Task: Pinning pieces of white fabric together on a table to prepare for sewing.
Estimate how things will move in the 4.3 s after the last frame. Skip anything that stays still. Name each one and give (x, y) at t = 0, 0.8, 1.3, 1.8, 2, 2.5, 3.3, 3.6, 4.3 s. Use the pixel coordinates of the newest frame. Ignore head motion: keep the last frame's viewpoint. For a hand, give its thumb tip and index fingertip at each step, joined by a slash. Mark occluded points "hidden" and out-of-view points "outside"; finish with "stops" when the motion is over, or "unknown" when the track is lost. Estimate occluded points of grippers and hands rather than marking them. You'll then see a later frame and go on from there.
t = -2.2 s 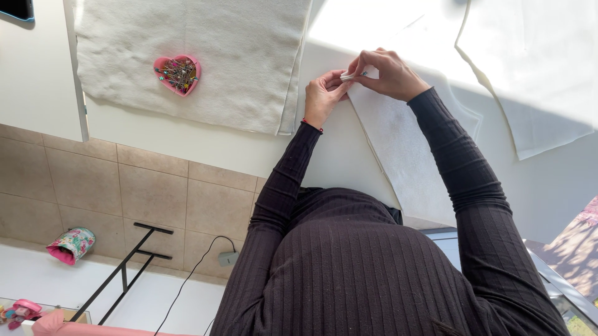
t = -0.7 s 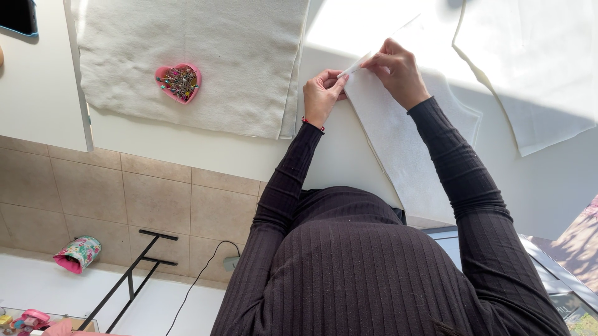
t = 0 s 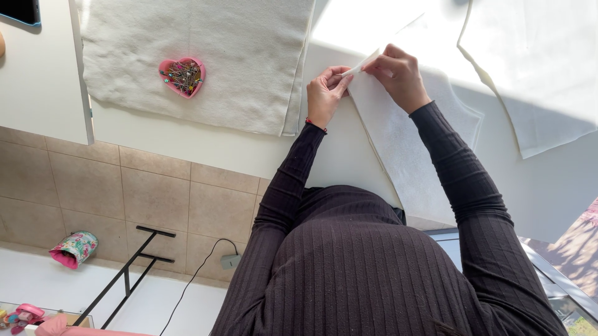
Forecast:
narrow white fabric piece: (413, 138) (408, 133) (385, 107) (352, 109) (352, 109) (400, 71) (396, 75) stops
teal-headed pin: (360, 70) outside stops
yellow-headed pin: hidden hidden hidden (246, 73) (335, 66) outside outside outside outside
left hand: (350, 75)/(350, 72) (310, 75)/(310, 61) (196, 88)/(176, 79) (238, 78)/(234, 71) (324, 68)/(325, 59) (385, 8)/outside outside outside outside
right hand: (368, 69)/(366, 67) (375, 83)/(371, 68) (374, 19)/outside (321, 46)/(330, 15) (333, 75)/(336, 66) outside outside outside outside

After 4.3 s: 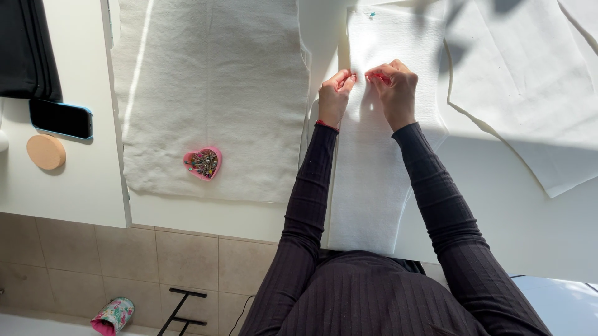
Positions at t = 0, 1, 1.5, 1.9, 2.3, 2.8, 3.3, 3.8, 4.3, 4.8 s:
narrow white fabric piece: (378, 133) (388, 131) (389, 127) (391, 126) (393, 126) (387, 130) (372, 128) stops
pale-headed pin: hidden hidden hidden hidden hidden (309, 107) (370, 117) (365, 118) (358, 122) (359, 123)
left hand: (352, 76)/(355, 73) (365, 120)/(356, 112) (364, 117)/(355, 107) (364, 113)/(357, 104) (364, 116)/(358, 105) (363, 127)/(355, 111) (352, 126)/(340, 122) (351, 122)/(343, 128) (350, 122)/(339, 123) (347, 122)/(335, 120)
right hand: (370, 76)/(368, 72) (210, 162)/(211, 159) (215, 155)/(209, 153) (208, 158)/(200, 156) (199, 161)/(196, 157) (305, 113)/(303, 111) (373, 121)/(372, 121) (370, 123)/(371, 122) (366, 125)/(366, 126) (365, 128)/(365, 127)

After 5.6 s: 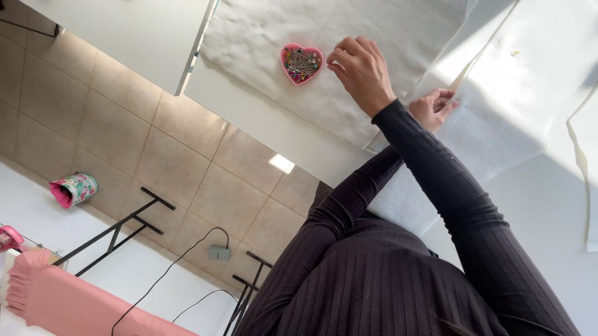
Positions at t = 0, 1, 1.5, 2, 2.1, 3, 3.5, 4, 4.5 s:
narrow white fabric piece: (486, 117) (483, 118) (494, 123) (498, 124) (501, 125) (497, 123) (502, 118) (506, 126) (511, 122)
dark-headed pin: hidden (421, 71) (452, 139) (446, 138) (446, 138) (450, 142) (467, 133) stops
gray-headed pin: hidden hidden hidden hidden hidden hidden hidden (348, 64) (388, 63)
left hand: (457, 101)/(452, 91) (431, 113)/(430, 109) (444, 131)/(439, 124) (448, 134)/(443, 126) (449, 135)/(444, 127) (443, 138)/(445, 133) (437, 141)/(436, 137) (437, 142)/(435, 129) (435, 163)/(435, 155)
right hand: (332, 65)/(335, 60) (421, 71)/(424, 68) (468, 143)/(468, 139) (462, 145)/(460, 144) (460, 144)/(459, 143) (459, 148)/(459, 142) (351, 83)/(358, 82) (348, 68)/(353, 65) (487, 137)/(498, 130)

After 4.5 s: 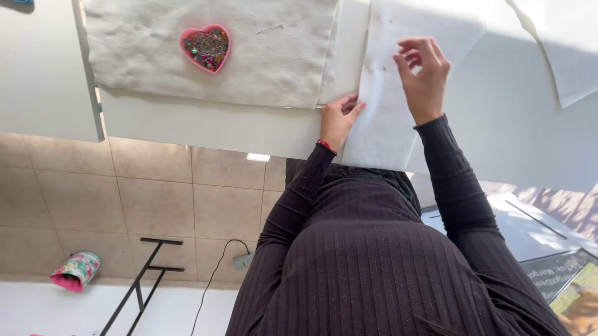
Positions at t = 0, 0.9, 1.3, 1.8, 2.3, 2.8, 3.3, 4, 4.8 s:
narrow white fabric piece: (411, 33) (408, 63) (408, 67) (409, 58) (421, 50) (413, 60) stops
gray-headed pin: (271, 29) (271, 29) (271, 29) (271, 29) (330, 72) (385, 113) (383, 109) (378, 109) (377, 109)
left hand: (363, 104)/(361, 96) (371, 91)/(358, 100) (375, 92)/(363, 84) (369, 87)/(362, 90) (370, 101)/(366, 100) (372, 104)/(366, 101) stops
right hand: (391, 57)/(396, 46) (414, 115)/(421, 113) (411, 130)/(411, 124) (423, 108)/(430, 113) (298, 22)/(304, 21) (394, 112)/(395, 110) (392, 111)/(392, 109) (386, 111)/(386, 110) (386, 112)/(387, 110)

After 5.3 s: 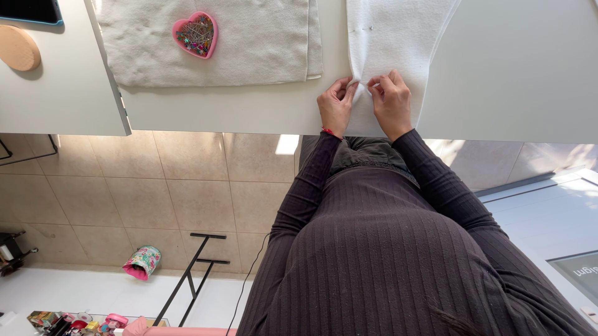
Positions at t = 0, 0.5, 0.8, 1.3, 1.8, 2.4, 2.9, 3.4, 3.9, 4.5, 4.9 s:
narrow white fabric piece: (394, 33) (390, 33) (389, 36) (390, 38) (390, 36) (393, 39) (393, 39) (386, 47) (379, 67) (379, 63) (389, 54)
gray-headed pin: (364, 85) (369, 85) (376, 63) (371, 85) (364, 85) (368, 88) (369, 90) (363, 84) stops
left hand: (356, 83)/(352, 78) (356, 63)/(348, 63) (360, 44)/(346, 43) (358, 84)/(354, 82) (356, 86)/(353, 80) (353, 90)/(356, 87) (356, 92)/(359, 88) (347, 111)/(342, 102) (348, 126)/(333, 123) (335, 121)/(327, 125) (348, 116)/(333, 118)
right hand: (371, 87)/(371, 85) (379, 88)/(378, 85) (381, 64)/(382, 63) (380, 88)/(378, 84) (373, 89)/(371, 87) (375, 87)/(373, 83) (376, 89)/(373, 84) (360, 70)/(362, 41) (350, 53)/(356, 24) (343, 60)/(353, 23) (328, 89)/(339, 47)

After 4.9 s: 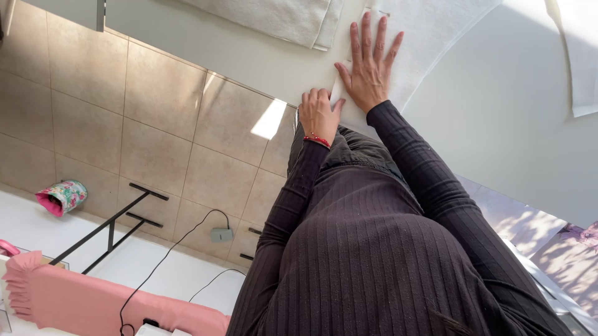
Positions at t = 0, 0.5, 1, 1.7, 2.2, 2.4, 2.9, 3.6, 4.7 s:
narrow white fabric piece: (402, 47) (412, 22) (453, 8) (451, 4) (424, 29) (420, 30) (413, 50) outside outside
small silver pin: hidden hidden hidden outside outside (355, 29) (364, 124) (370, 107) (371, 113)
left hand: (342, 99)/(327, 96) (333, 104)/(332, 97) (373, 123)/(376, 120) (369, 118)/(373, 113) (350, 106)/(349, 97) (346, 104)/(342, 92) (354, 101)/(352, 96) (362, 104)/(360, 101) (361, 113)/(365, 114)
right hand: (331, 62)/(356, 22) outside outside outside outside (360, 31)/(359, 25) (373, 127)/(371, 122) (381, 109)/(380, 107) (377, 116)/(377, 113)

